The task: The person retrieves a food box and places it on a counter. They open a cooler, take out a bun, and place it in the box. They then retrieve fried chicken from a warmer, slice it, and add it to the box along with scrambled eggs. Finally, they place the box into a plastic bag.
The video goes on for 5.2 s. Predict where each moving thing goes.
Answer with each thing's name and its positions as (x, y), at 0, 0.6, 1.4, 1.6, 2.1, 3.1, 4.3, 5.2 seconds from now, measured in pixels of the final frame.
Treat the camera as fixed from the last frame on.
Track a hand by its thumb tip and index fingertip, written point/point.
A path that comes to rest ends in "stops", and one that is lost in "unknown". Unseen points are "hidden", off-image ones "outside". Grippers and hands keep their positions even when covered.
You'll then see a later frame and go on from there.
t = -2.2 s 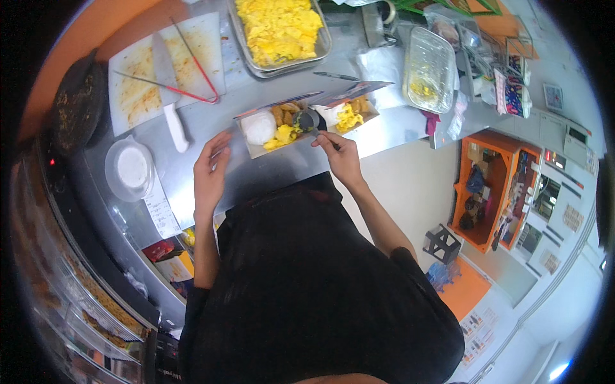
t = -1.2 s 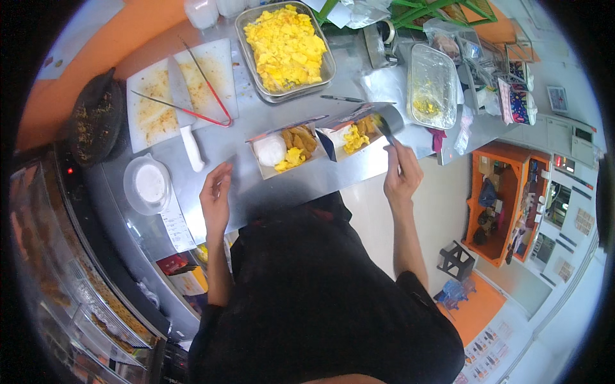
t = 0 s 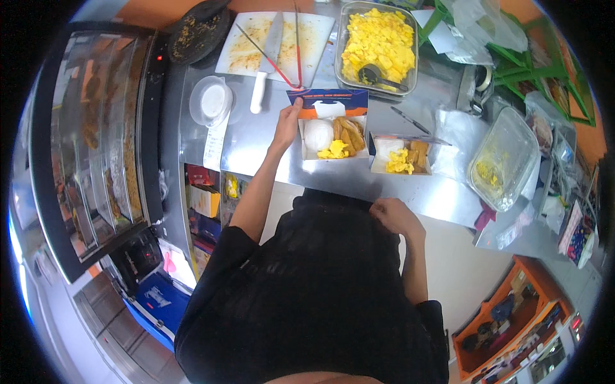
translucent plastic bag: (485, 24) (485, 24) (485, 24) (485, 24) (476, 9) (491, 10) (430, 70) (426, 49)
left hand: (302, 102)/(307, 111) (292, 195)/(288, 186) (261, 198)/(261, 192) (265, 201)/(265, 196) (255, 209)/(263, 207) (462, 61)/(480, 35) (316, 131)/(326, 121) (308, 166)/(317, 153)
right hand: (374, 209)/(378, 210) (388, 222)/(387, 212) (363, 236)/(364, 235) (377, 179)/(380, 168) (469, 18)/(471, 6) (538, 35)/(536, 24) (396, 147)/(392, 137) (439, 72)/(482, 68)

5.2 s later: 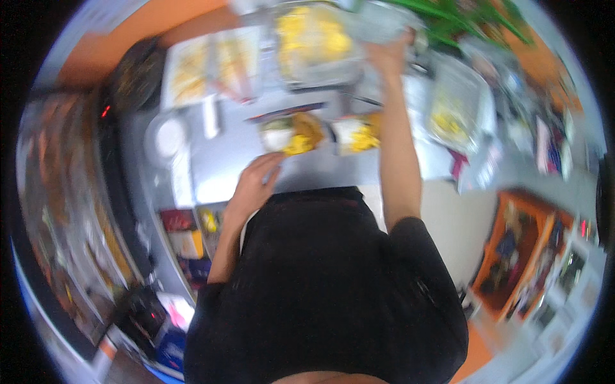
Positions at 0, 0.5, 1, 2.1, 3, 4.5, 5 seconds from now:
translucent plastic bag: (356, 29) (249, 202) (328, 282) (295, 276) (301, 271) (276, 310) (277, 309)
clear plastic storage tub: (213, 225) (213, 225) (213, 225) (213, 225) (226, 227) (243, 216) (238, 219)
left hand: (279, 170)/(283, 156) (252, 229)/(235, 210) (318, 297)/(317, 292) (292, 278)/(287, 273) (290, 284)/(290, 283) (277, 298)/(275, 301) (244, 227)/(245, 221)
right hand: (374, 46)/(412, 30) (286, 231)/(268, 218) (285, 221)/(277, 207) (218, 225)/(216, 220) (236, 224)/(236, 223) (225, 213)/(222, 207) (220, 224)/(215, 217)

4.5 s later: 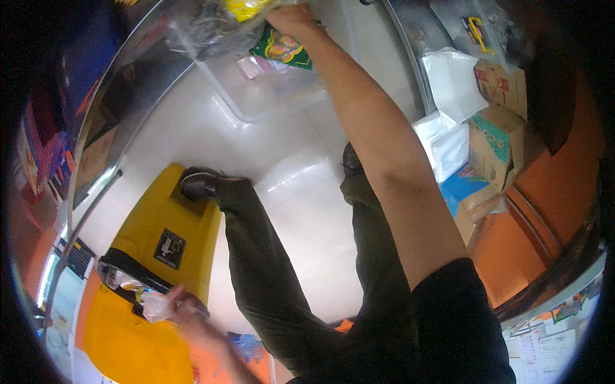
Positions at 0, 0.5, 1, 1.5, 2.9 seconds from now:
clear plastic storage tub: (274, 62) (256, 54) (238, 11) outside hidden
bundle of clear and yellow packets: (231, 15) (219, 2) hidden hidden hidden
left hand: (183, 297)/(166, 287) (269, 81)/(282, 75) (292, 13)/(287, 9) (128, 66)/(108, 54) (227, 249)/(221, 222)
right hand: (268, 18)/(276, 8) (251, 13)/outside (372, 195)/(371, 169) (370, 192)/(369, 180) (489, 328)/(480, 324)

